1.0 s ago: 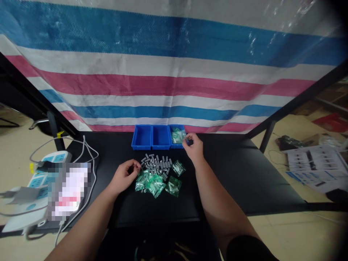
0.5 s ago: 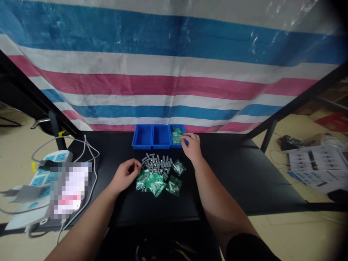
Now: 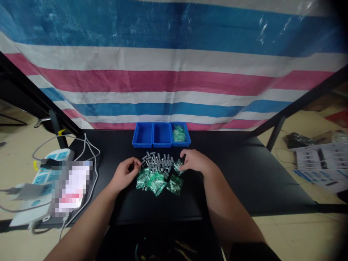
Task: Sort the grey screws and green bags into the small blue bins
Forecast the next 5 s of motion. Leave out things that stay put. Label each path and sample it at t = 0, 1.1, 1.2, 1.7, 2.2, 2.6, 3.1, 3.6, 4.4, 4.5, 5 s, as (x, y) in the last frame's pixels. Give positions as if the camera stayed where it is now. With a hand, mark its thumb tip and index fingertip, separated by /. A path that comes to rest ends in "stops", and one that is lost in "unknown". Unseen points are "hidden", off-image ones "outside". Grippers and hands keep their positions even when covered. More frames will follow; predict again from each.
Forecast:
green plastic bag: (178, 166) (177, 132) (177, 133) (176, 134) hidden hidden hidden hidden hidden hidden hidden
green plastic bag: (157, 186) (157, 186) (157, 186) (157, 183) (179, 131) (176, 133) (176, 133) hidden hidden hidden hidden
green plastic bag: (155, 178) (155, 178) (155, 178) (155, 178) (155, 178) (155, 178) (156, 180) (178, 131) stops
right hand: (180, 170)/(180, 160) (175, 129)/(175, 128) (174, 135)/(174, 130) (160, 179)/(161, 174) (181, 128)/(183, 125) (172, 134)/(173, 132) (157, 177)/(155, 173) (182, 125)/(183, 124) (151, 161)/(151, 156) (142, 176)/(142, 166) (144, 172)/(143, 172)

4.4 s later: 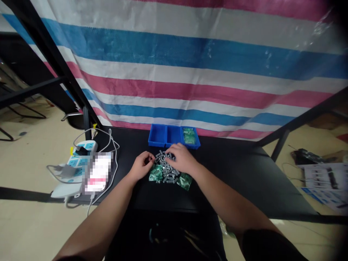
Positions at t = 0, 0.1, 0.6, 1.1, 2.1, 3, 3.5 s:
green plastic bag: (156, 173) (156, 173) (157, 175) (155, 179) (158, 161) (191, 135) (191, 135)
green plastic bag: (184, 181) (184, 181) (184, 181) (184, 181) hidden (189, 179) (199, 137)
left hand: (154, 160)/(155, 160) (153, 159)/(154, 159) (153, 158)/(153, 158) (153, 158)/(153, 158) (152, 157)/(152, 157) (169, 190)/(173, 166) (170, 181)/(172, 161)
right hand: (167, 157)/(167, 153) (158, 169)/(158, 161) (160, 167)/(158, 166) (154, 187)/(154, 172) (165, 161)/(160, 161) (186, 185)/(184, 171) (198, 139)/(201, 133)

